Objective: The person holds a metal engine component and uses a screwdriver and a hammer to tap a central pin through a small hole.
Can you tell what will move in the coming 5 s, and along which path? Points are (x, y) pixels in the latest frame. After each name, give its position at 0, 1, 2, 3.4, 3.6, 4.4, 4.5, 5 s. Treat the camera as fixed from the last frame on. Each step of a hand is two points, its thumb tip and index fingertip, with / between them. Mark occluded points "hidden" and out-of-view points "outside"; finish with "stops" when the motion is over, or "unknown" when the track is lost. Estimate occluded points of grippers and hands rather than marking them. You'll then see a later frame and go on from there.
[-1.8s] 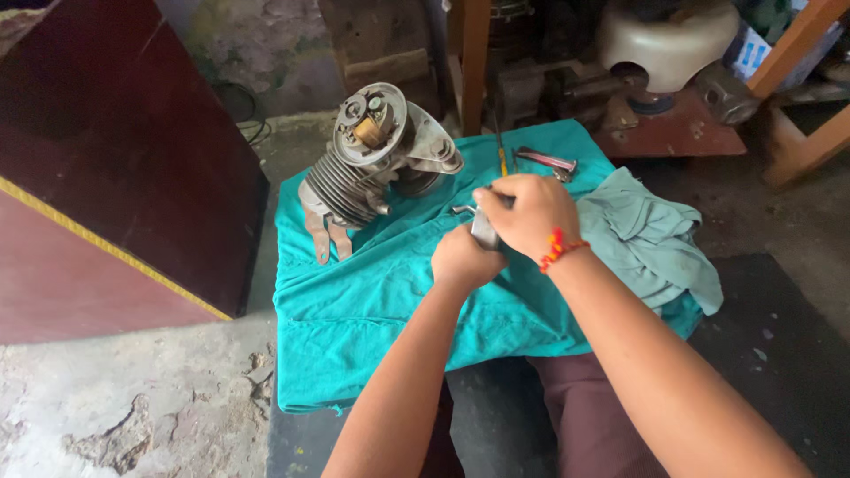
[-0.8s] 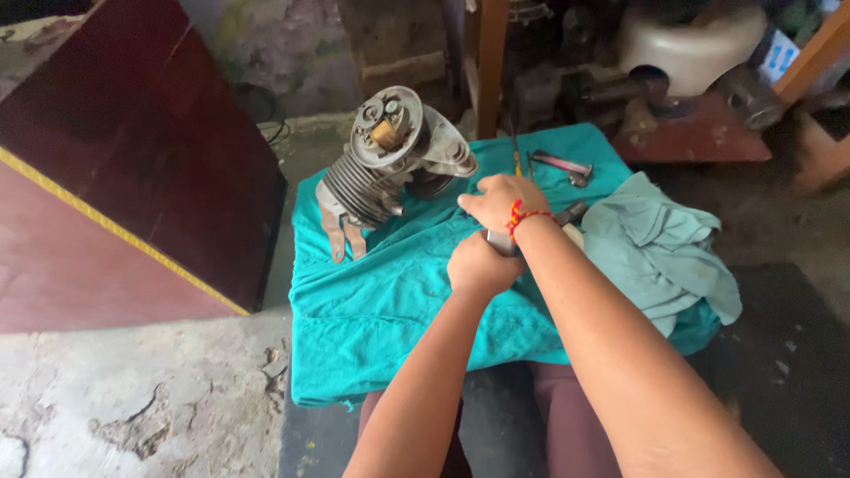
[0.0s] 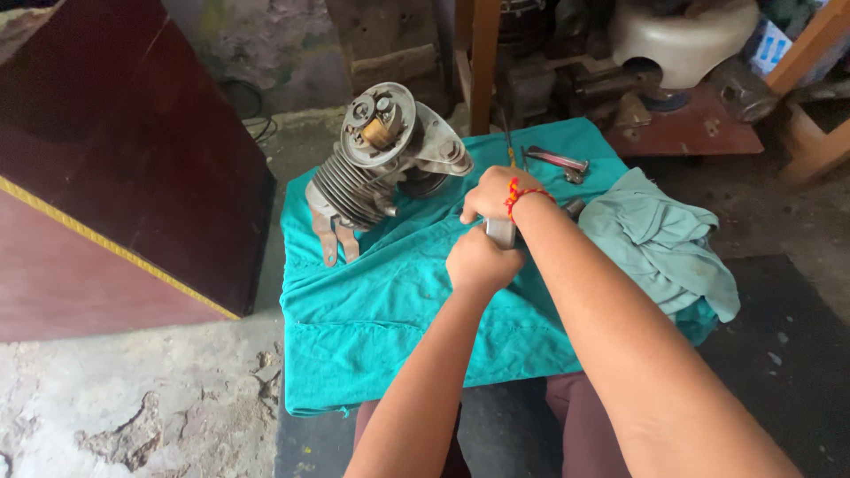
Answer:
left hand: (517, 251)/(497, 239) (519, 251)/(501, 239) (524, 257)/(497, 246) (532, 256)/(506, 252) (537, 249)/(499, 217) (524, 240)/(516, 199) (522, 241)/(510, 198) (529, 245)/(527, 227)
right hand: (467, 219)/(486, 205) (449, 227)/(489, 170) (440, 200)/(486, 199) (439, 196)/(476, 207) (446, 190)/(482, 203) (439, 215)/(469, 173) (440, 218)/(470, 174) (439, 202)/(478, 175)

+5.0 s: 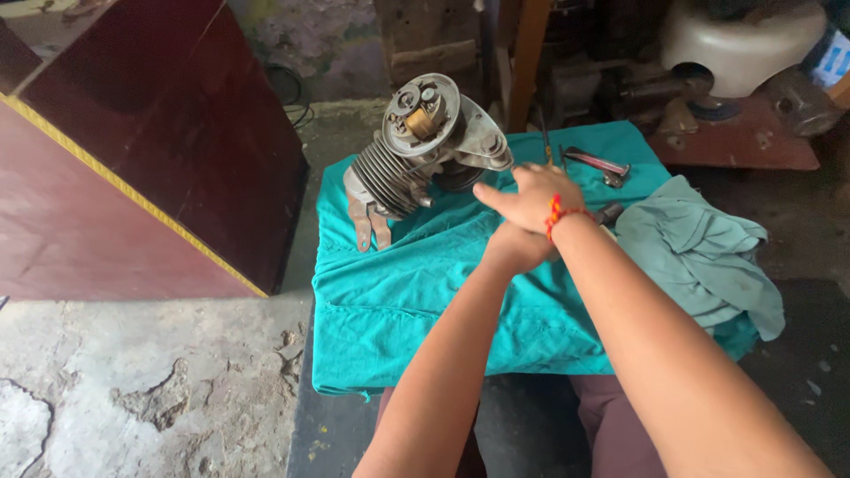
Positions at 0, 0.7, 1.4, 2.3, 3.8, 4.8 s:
left hand: (563, 244)/(562, 226) (567, 238)/(534, 207) (566, 237)/(541, 215) (565, 231)/(557, 194) (558, 235)/(532, 205) (559, 227)/(541, 198)
right hand: (478, 193)/(517, 169) (475, 179)/(516, 177) (477, 186)/(514, 182) (472, 205)/(504, 173) (505, 170)/(539, 167) (472, 194)/(509, 168)

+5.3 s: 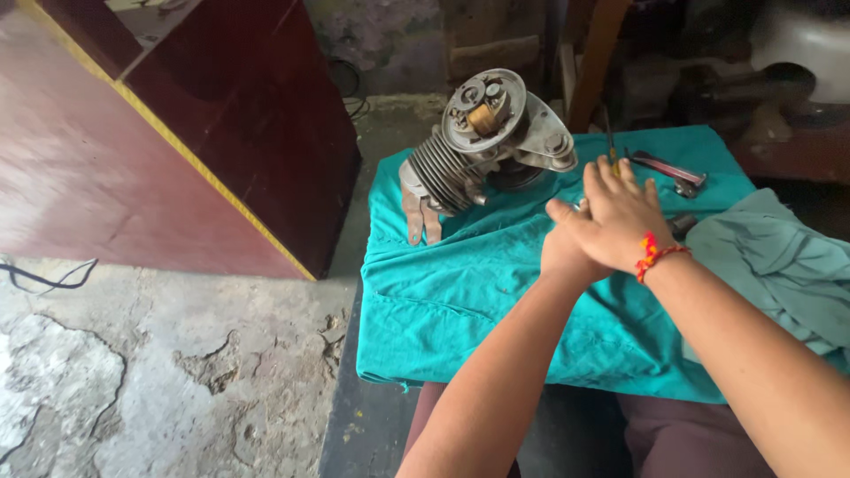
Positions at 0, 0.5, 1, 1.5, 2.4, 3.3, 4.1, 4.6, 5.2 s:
round silver metal engine part: hidden (599, 226) (604, 217) (592, 209) (606, 218) (592, 217) (605, 214) stops
dark piece of sandpaper: hidden hidden hidden hidden (606, 198) (596, 195) (599, 186) (598, 185) (611, 177)
left hand: (622, 245)/(613, 206) (623, 244)/(595, 226) (623, 256)/(587, 209) (611, 235)/(583, 229) (625, 251)/(598, 229) (618, 241)/(601, 228) (620, 246)/(594, 235) (619, 247)/(596, 240) (618, 250)/(594, 246)
right hand: (555, 210)/(591, 164) (576, 169)/(580, 182) (647, 167)/(624, 171) (594, 238)/(590, 226) (605, 181)/(604, 177) (596, 210)/(598, 195) (606, 176)/(611, 177) (609, 175)/(612, 178) (627, 173)/(608, 176)

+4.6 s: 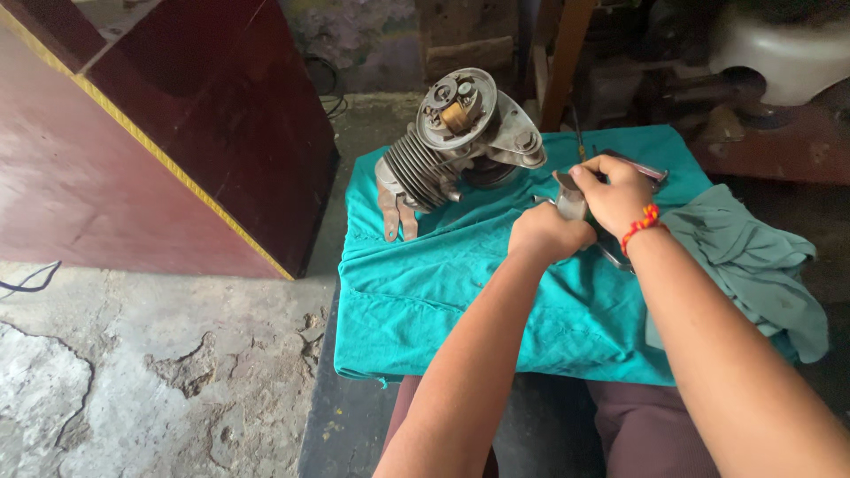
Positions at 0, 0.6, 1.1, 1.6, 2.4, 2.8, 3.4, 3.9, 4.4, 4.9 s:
round silver metal engine part: (571, 207) (572, 203) (564, 213) (564, 213) (564, 215) (571, 210) (571, 210) (566, 219) stops
dark piece of sandpaper: (566, 181) (578, 173) (574, 199) (560, 187) (576, 204) (568, 179) (565, 177) (569, 185) (561, 188) (584, 199)
right hand: (575, 171)/(578, 173) (592, 168)/(575, 171) (557, 207)/(562, 179) (562, 192)/(556, 176) (570, 207)/(558, 187) (575, 182)/(562, 176) (572, 178)/(559, 173) (557, 179)/(551, 180) (564, 179)/(557, 176) (582, 197)/(571, 186)

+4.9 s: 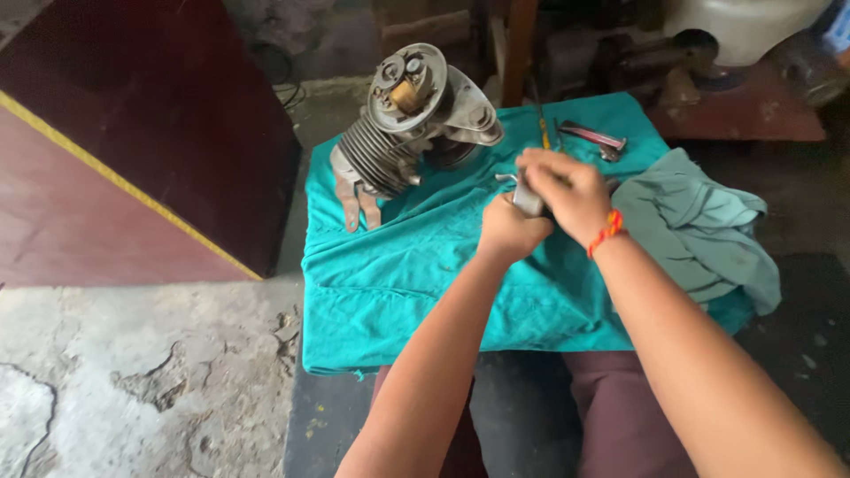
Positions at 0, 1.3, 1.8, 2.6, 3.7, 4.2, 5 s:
round silver metal engine part: (527, 199) (530, 198) (527, 214) (511, 206) (527, 197) (518, 195) (516, 199)
dark piece of sandpaper: (537, 174) (550, 171) (553, 199) hidden (555, 167) (515, 152) hidden
left hand: (547, 220)/(534, 214) (550, 234)/(534, 219) (556, 243)/(546, 223) (544, 206)/(535, 207) (535, 224)/(528, 216) (537, 217)/(532, 207) (548, 206)/(525, 207)
right hand: (534, 172)/(524, 162) (539, 168)/(533, 160) (535, 194)/(526, 180) (527, 202)/(510, 173) (535, 161)/(534, 154) (523, 148)/(517, 154) (517, 156)/(524, 134)

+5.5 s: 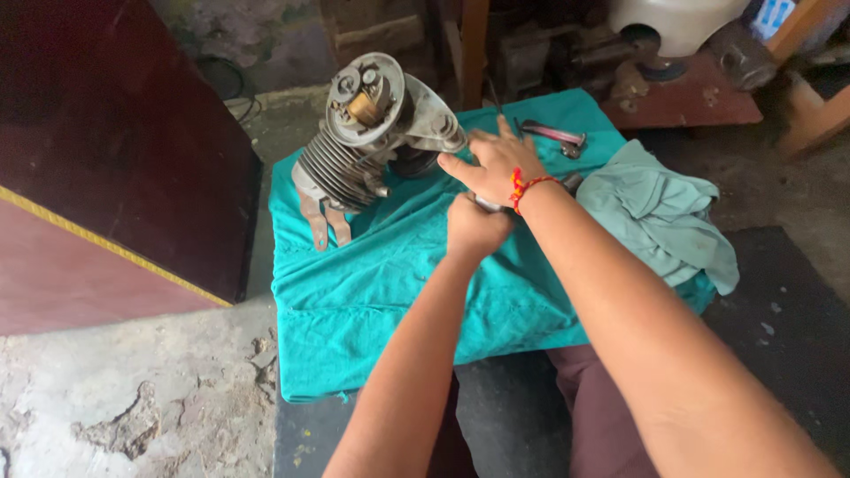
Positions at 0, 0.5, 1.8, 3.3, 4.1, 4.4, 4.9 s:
left hand: (508, 213)/(499, 209) (505, 215)/(500, 205) (509, 219)/(499, 211) (511, 217)/(484, 213) (512, 241)/(491, 213) (506, 225)/(476, 218) (509, 231)/(479, 219)
right hand: (442, 161)/(470, 137) (484, 220)/(469, 179) (494, 203)/(490, 190) (488, 211)/(492, 173) (487, 196)/(494, 156) (480, 203)/(485, 165) (477, 181)/(492, 152)

